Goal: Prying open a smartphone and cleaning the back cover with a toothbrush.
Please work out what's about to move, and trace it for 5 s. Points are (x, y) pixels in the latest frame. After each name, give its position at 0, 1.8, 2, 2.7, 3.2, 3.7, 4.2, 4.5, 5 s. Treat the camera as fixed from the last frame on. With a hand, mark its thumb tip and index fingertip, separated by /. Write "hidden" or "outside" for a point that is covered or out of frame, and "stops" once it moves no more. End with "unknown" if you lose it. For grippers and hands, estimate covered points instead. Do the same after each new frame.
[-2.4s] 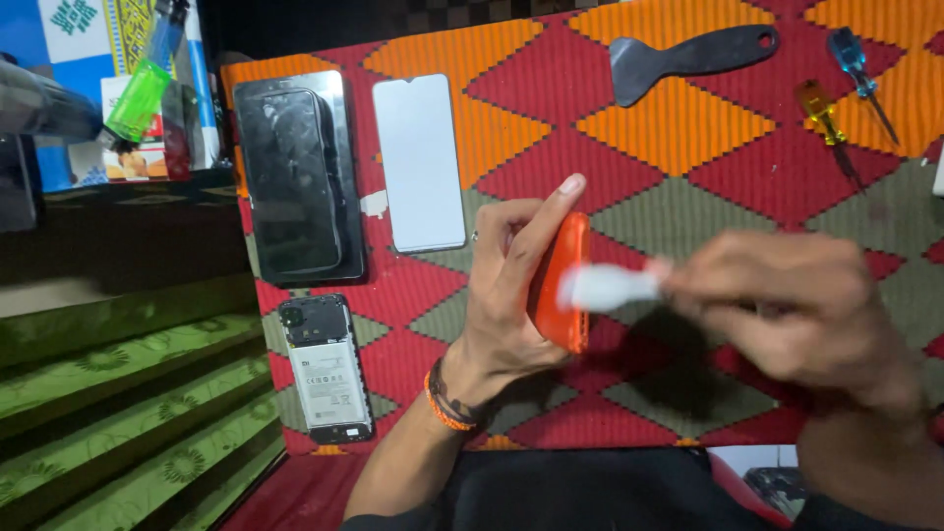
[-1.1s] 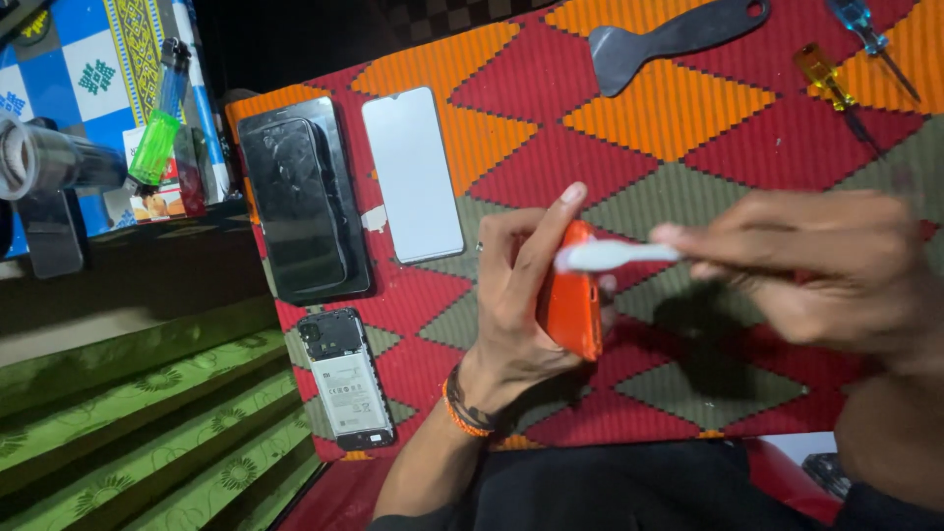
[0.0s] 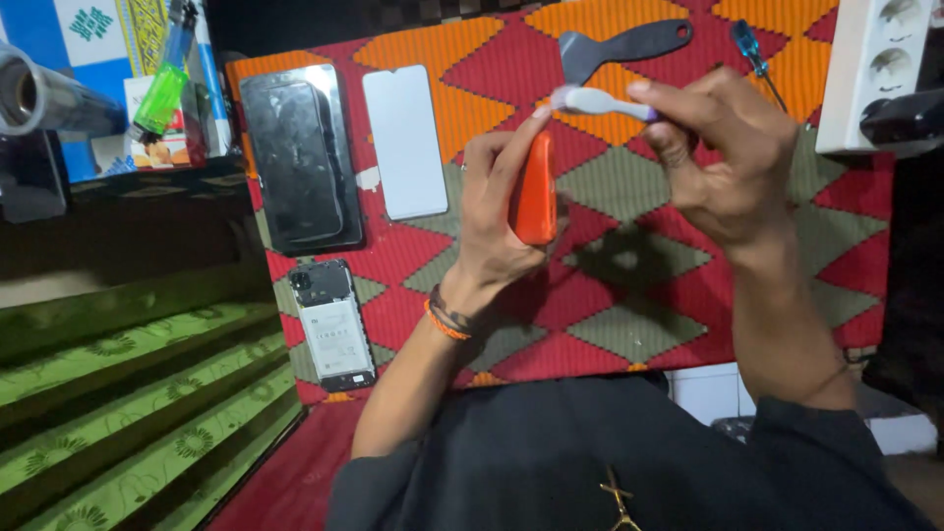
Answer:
orange phone back cover: (534, 189) hidden (534, 251) (525, 220) (535, 244) (536, 242) (536, 235) (503, 200) (444, 193)
white and purple toothbrush: (649, 114) (617, 271) (681, 226) (604, 234) (632, 182) (605, 175) (625, 169) (601, 180) (578, 224)
right hand: (639, 123)/(639, 92) (639, 267)/(631, 247) (699, 262)/(665, 227) (606, 229)/(598, 216) (631, 185)/(625, 163) (621, 167)/(609, 159) (628, 172)/(625, 150) (618, 189)/(622, 168) (594, 246)/(588, 221)

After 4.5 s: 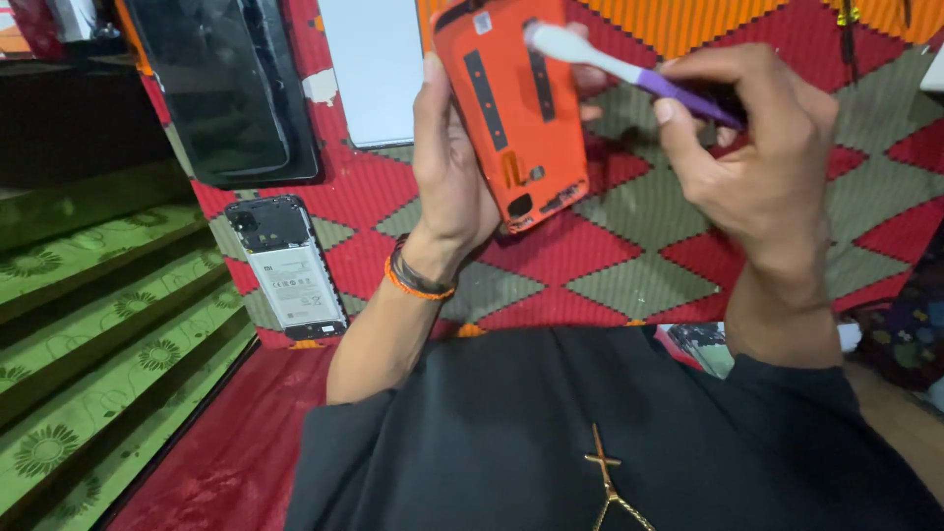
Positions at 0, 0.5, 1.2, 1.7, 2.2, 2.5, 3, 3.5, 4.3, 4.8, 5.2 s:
orange phone back cover: (510, 106) (425, 89) (429, 99) (460, 109) (485, 111) (488, 114) (453, 112) (423, 116) (490, 129) (485, 126) (526, 140)
white and purple toothbrush: (646, 80) (603, 142) (617, 148) (617, 181) (613, 195) (598, 203) (573, 188) (528, 213) (518, 199) (528, 188) (539, 177)
left hand: (433, 75)/(523, 16) (339, 96)/(416, 5) (331, 102)/(415, 9) (362, 91)/(471, 21) (381, 92)/(503, 29) (390, 81)/(517, 24) (348, 97)/(450, 30) (317, 122)/(407, 37) (397, 119)/(441, 32) (398, 106)/(514, 52) (431, 106)/(528, 51)
right hand: (666, 95)/(682, 65) (620, 175)/(617, 138) (645, 183)/(639, 140) (664, 188)/(640, 174) (667, 190)/(637, 174) (659, 194)/(627, 182) (603, 211)/(596, 176) (557, 236)/(550, 216) (547, 226)/(542, 204) (559, 216)/(551, 194) (562, 209)/(558, 192)

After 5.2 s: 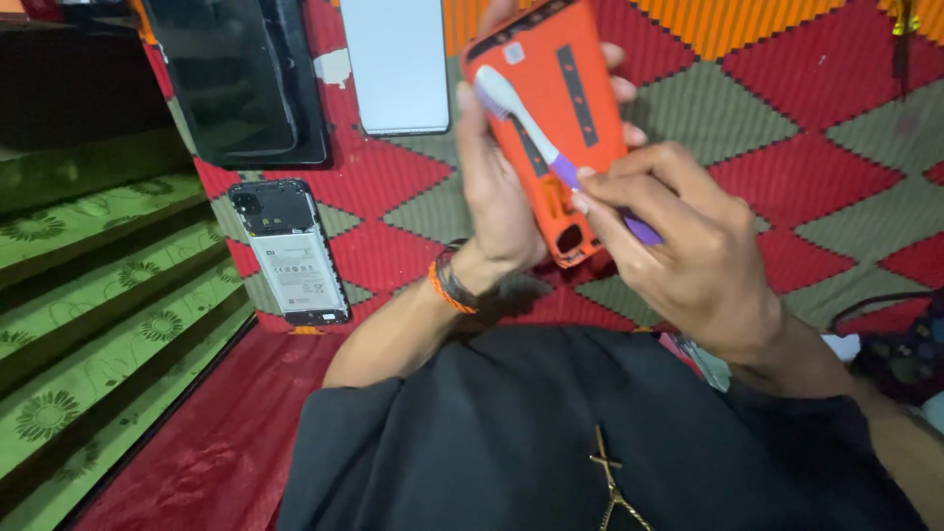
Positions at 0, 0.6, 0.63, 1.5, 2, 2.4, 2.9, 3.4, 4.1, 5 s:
orange phone back cover: (553, 130) (539, 126) (553, 136) (585, 162) (575, 156) (583, 161) (567, 150) (563, 139) (544, 131) (539, 136)
white and purple toothbrush: (565, 171) (570, 180) (576, 165) (665, 74) (726, 54) (681, 77) (692, 115) (677, 153) (671, 175) (617, 231)
left hand: (453, 89)/(563, 32) (453, 89)/(556, 40) (465, 92)/(599, 61) (504, 93)/(580, 31) (507, 91)/(584, 29) (516, 92)/(594, 34) (495, 86)/(573, 26) (483, 83)/(598, 61) (458, 74)/(583, 46) (439, 81)/(572, 42)
right hand: (587, 206)/(585, 188) (597, 212)/(597, 188) (601, 195)/(603, 173) (712, 71)/(709, 78) (764, 65)/(754, 56) (750, 78)/(731, 73) (722, 119)/(729, 113) (723, 142)/(726, 130) (746, 196)/(711, 196) (699, 234)/(657, 225)

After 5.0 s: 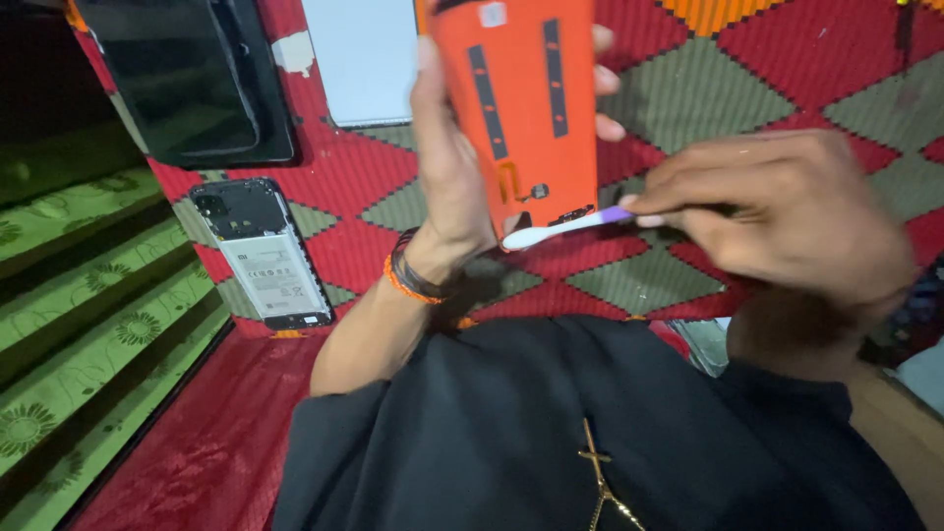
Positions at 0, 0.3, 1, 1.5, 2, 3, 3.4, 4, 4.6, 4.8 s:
orange phone back cover: (524, 115) (520, 115) (511, 110) (534, 120) (548, 125) (573, 135) (576, 130) (579, 131) (575, 120) (570, 121)
white and purple toothbrush: (609, 215) (628, 209) (677, 170) (710, 87) (707, 121) (647, 126) (673, 78) (689, 77) (665, 130) (605, 171)
left hand: (410, 53)/(559, 6) (414, 49)/(555, 6) (419, 56)/(546, 6) (439, 56)/(564, 8) (473, 66)/(579, 31) (507, 55)/(593, 27) (511, 54)/(612, 44) (516, 59)/(620, 59) (499, 48)/(624, 44) (489, 45)/(617, 39)
right hand: (695, 218)/(651, 209) (711, 204)/(674, 197) (754, 168)/(728, 156) (757, 126)/(751, 101) (776, 130)/(760, 106) (731, 122)/(703, 102) (733, 91)/(714, 71) (754, 94)/(734, 65) (694, 144)/(705, 109) (651, 183)/(644, 155)

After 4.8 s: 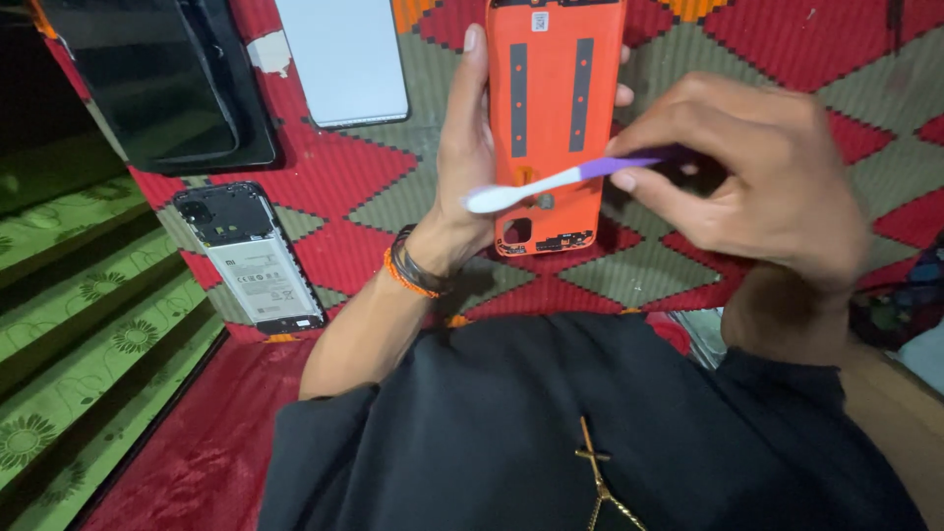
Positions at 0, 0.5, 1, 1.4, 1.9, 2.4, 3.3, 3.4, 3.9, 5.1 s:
orange phone back cover: (552, 121) (544, 117) (551, 121) (553, 123) (551, 126) (552, 124) (640, 57) (636, 70) (526, 165) (501, 20)
white and purple toothbrush: (590, 170) (634, 139) (636, 133) (627, 145) (655, 39) (736, 27) outside outside outside outside
left hand: (467, 47)/(595, 38) (461, 51)/(579, 24) (467, 55)/(587, 33) (468, 54)/(588, 31) (472, 52)/(581, 29) (473, 58)/(585, 37) (619, 160)/outside (618, 156)/(557, 8) (523, 179)/(602, 119) (441, 16)/(570, 29)
right hand: (636, 180)/(627, 152) (676, 150)/(679, 124) (679, 146)/(682, 120) (673, 159)/(672, 132) (683, 49)/(709, 24) (754, 38)/(799, 17) (732, 34)/outside (714, 65)/(758, 1) (745, 42)/(724, 22) (646, 56)/(649, 40)

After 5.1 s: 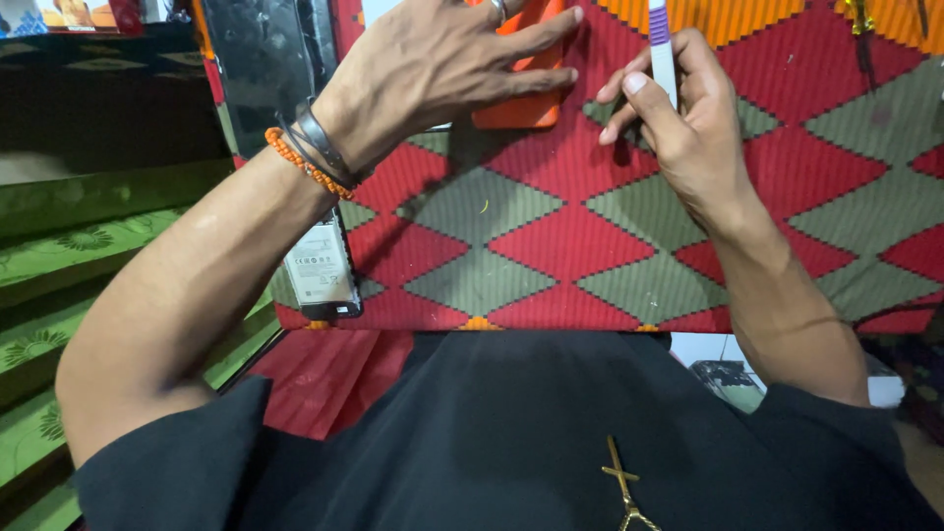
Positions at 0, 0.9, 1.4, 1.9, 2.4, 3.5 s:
orange phone back cover: (519, 47) (501, 56) stops
white and purple toothbrush: (659, 24) (651, 46) (650, 32) (646, 13) outside outside
opened smartphone with exposed battery: (317, 254) (317, 254) (317, 254) (317, 254) (294, 231) (599, 188)
left hand: (475, 49)/(575, 62) (474, 209)/(468, 198) (440, 213)/(433, 205) (178, 287)/(174, 311) (338, 255)/(240, 218) (624, 232)/(591, 122)
right hand: (635, 80)/(637, 68) (626, 80)/(626, 59) (622, 80)/(627, 61) (627, 73)/(627, 56) (737, 5)/outside outside

